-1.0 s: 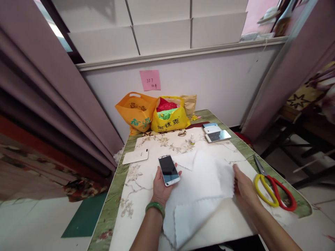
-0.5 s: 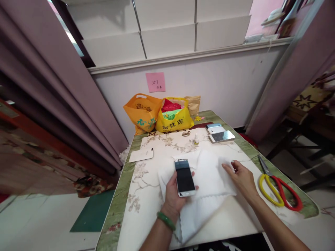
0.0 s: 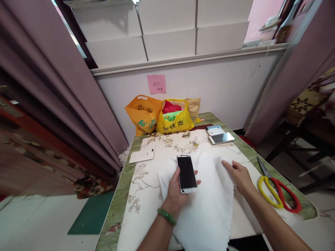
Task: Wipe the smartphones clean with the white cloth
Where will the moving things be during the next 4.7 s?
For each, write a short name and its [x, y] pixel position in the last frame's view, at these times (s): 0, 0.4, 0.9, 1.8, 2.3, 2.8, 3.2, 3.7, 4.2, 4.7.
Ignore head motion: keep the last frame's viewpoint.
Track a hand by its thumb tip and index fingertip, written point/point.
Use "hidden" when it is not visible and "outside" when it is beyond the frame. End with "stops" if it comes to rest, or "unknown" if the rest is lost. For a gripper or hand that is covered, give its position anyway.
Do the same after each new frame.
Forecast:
white smartphone with black screen: [187, 174] [180, 173] [181, 178] [183, 177] [192, 165] [193, 156] [188, 152] [188, 157] [182, 152] [184, 159]
white cloth with zigzag edge: [203, 199] [193, 204] [189, 203] [189, 195] [196, 195] [196, 188] [196, 189] [196, 195] [197, 197] [194, 197]
left hand: [180, 169]/[188, 166] [175, 166]/[186, 165] [173, 165]/[186, 163] [181, 169]/[186, 166] [193, 164]/[193, 169] [191, 150]/[191, 160] [188, 150]/[188, 157] [188, 153]/[187, 161] [178, 151]/[180, 159] [177, 156]/[172, 156]
right hand: [223, 161]/[226, 163] [197, 164]/[193, 165] [184, 177]/[178, 166] [191, 162]/[193, 154] [201, 154]/[196, 157] [200, 154]/[197, 161] [197, 158]/[195, 163] [193, 160]/[191, 162] [194, 160]/[190, 162] [199, 157]/[195, 157]

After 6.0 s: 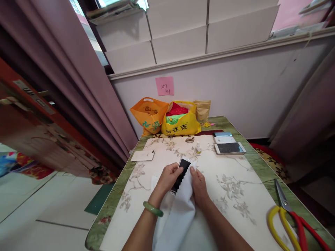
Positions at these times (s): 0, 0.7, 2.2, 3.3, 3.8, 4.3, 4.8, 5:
white smartphone with black screen: [181, 176] [177, 160] [174, 186] [182, 175] [180, 173] [178, 163] [175, 184] [173, 190]
white cloth with zigzag edge: [178, 211] [181, 211] [174, 219] [176, 220] [179, 217] [177, 214] [172, 220] [173, 219]
left hand: [185, 169]/[179, 175] [172, 156]/[172, 165] [181, 175]/[178, 181] [183, 169]/[178, 177] [179, 165]/[174, 174] [178, 165]/[177, 167] [178, 174]/[176, 173] [182, 180]/[178, 183]
right hand: [192, 168]/[187, 171] [186, 172]/[182, 172] [188, 171]/[184, 172] [187, 171]/[184, 173] [182, 175]/[181, 172] [190, 170]/[187, 168] [188, 171]/[185, 169] [187, 172]/[184, 171]

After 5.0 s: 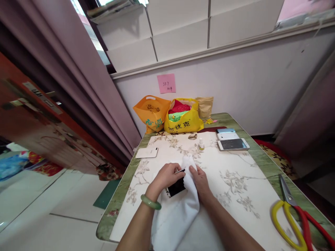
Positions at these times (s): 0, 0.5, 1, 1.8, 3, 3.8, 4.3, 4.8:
white smartphone with black screen: [177, 184] [181, 172] [178, 159] [175, 188] [165, 159] [155, 198] [168, 181] [179, 167]
white cloth with zigzag edge: [177, 211] [179, 207] [182, 206] [177, 212] [185, 191] [187, 193] [176, 179] [188, 192]
left hand: [185, 174]/[182, 177] [183, 162]/[182, 166] [175, 155]/[175, 158] [177, 186]/[178, 184] [165, 157]/[166, 154] [157, 191]/[157, 188] unknown
right hand: [190, 167]/[187, 166] [191, 165]/[187, 165] [186, 168]/[184, 168] [185, 173]/[184, 175] [227, 163]/[214, 158] [200, 164]/[192, 155] [201, 168]/[201, 172] [208, 170]/[216, 169]

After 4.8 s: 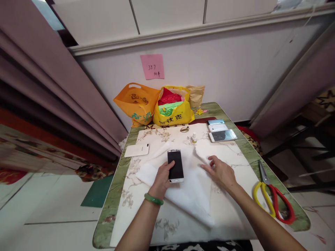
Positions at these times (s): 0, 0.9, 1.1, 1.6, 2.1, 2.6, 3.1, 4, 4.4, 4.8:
white smartphone with black screen: [175, 165] [171, 166] [172, 167] [170, 166] [171, 163] [168, 162] [166, 163] [170, 163] [172, 165] [173, 164]
white cloth with zigzag edge: [186, 187] [178, 190] [179, 190] [179, 191] [176, 188] [175, 189] [175, 188] [183, 186] [182, 189] [180, 189]
left hand: [175, 160]/[176, 160] [169, 159]/[177, 160] [169, 160]/[176, 161] [166, 159]/[174, 158] [166, 160]/[172, 157] [165, 159]/[171, 159] [163, 159]/[168, 159] [164, 160]/[172, 156] [168, 160]/[173, 158] [171, 162]/[173, 157]
right hand: [203, 165]/[209, 162] [180, 166]/[176, 162] [176, 171]/[172, 165] [170, 160]/[170, 159] [177, 158]/[175, 156] [171, 171]/[170, 173] [163, 159]/[164, 160] [191, 148]/[191, 149] [182, 151]/[182, 153] [178, 151]/[179, 155]

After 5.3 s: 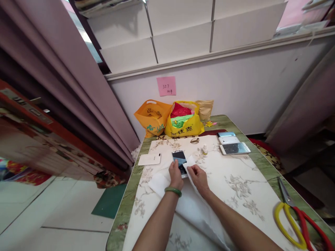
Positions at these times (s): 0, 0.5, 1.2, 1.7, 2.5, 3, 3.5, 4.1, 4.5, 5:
white smartphone with black screen: [180, 164] [188, 176] [184, 158] [185, 162] [182, 184] [189, 172] [184, 164] [191, 172] [183, 159] [187, 173]
white cloth with zigzag edge: [193, 201] [195, 205] [194, 204] [195, 203] [196, 205] [195, 204] [195, 204] [196, 207] [195, 205] [194, 204]
left hand: [178, 159]/[180, 163] [190, 171]/[190, 172] [182, 154]/[182, 159] [183, 160]/[184, 162] [190, 178]/[185, 180] [190, 162]/[189, 167] [184, 158]/[184, 161] [191, 163]/[190, 166] [179, 153]/[181, 157] [179, 169]/[181, 170]
right hand: [188, 168]/[190, 173] [198, 164]/[196, 170] [194, 166]/[196, 173] [199, 164]/[197, 169] [193, 170]/[196, 176] [196, 167]/[197, 174] [193, 170]/[195, 176] [196, 168]/[196, 174] [195, 168]/[196, 175] [201, 165]/[199, 170]

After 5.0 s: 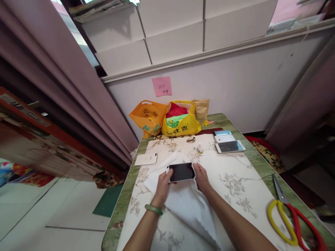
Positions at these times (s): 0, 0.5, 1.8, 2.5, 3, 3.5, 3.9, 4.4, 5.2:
white smartphone with black screen: [181, 172] [179, 186] [185, 178] [174, 165] [178, 173] [178, 173] [176, 172] [175, 171] [177, 170]
white cloth with zigzag edge: [187, 202] [190, 206] [190, 206] [188, 204] [187, 200] [183, 201] [188, 192] [186, 198] [186, 198]
small spray bottle: [199, 149] [199, 149] [199, 149] [199, 149] [199, 149] [199, 149] [199, 149] [201, 148] [202, 171]
left hand: [172, 169]/[174, 169] [187, 177]/[180, 181] [186, 167]/[186, 172] [167, 161]/[173, 158] [169, 168]/[179, 166] [171, 168]/[178, 165] [170, 168]/[176, 163] [169, 167]/[176, 162] [171, 167]/[181, 164]
right hand: [195, 164]/[193, 169] [188, 170]/[191, 175] [193, 166]/[193, 173] [192, 167]/[194, 174] [202, 162]/[197, 161] [183, 178]/[179, 166] [218, 168]/[210, 163] [196, 148]/[199, 147] [199, 168]/[193, 161]

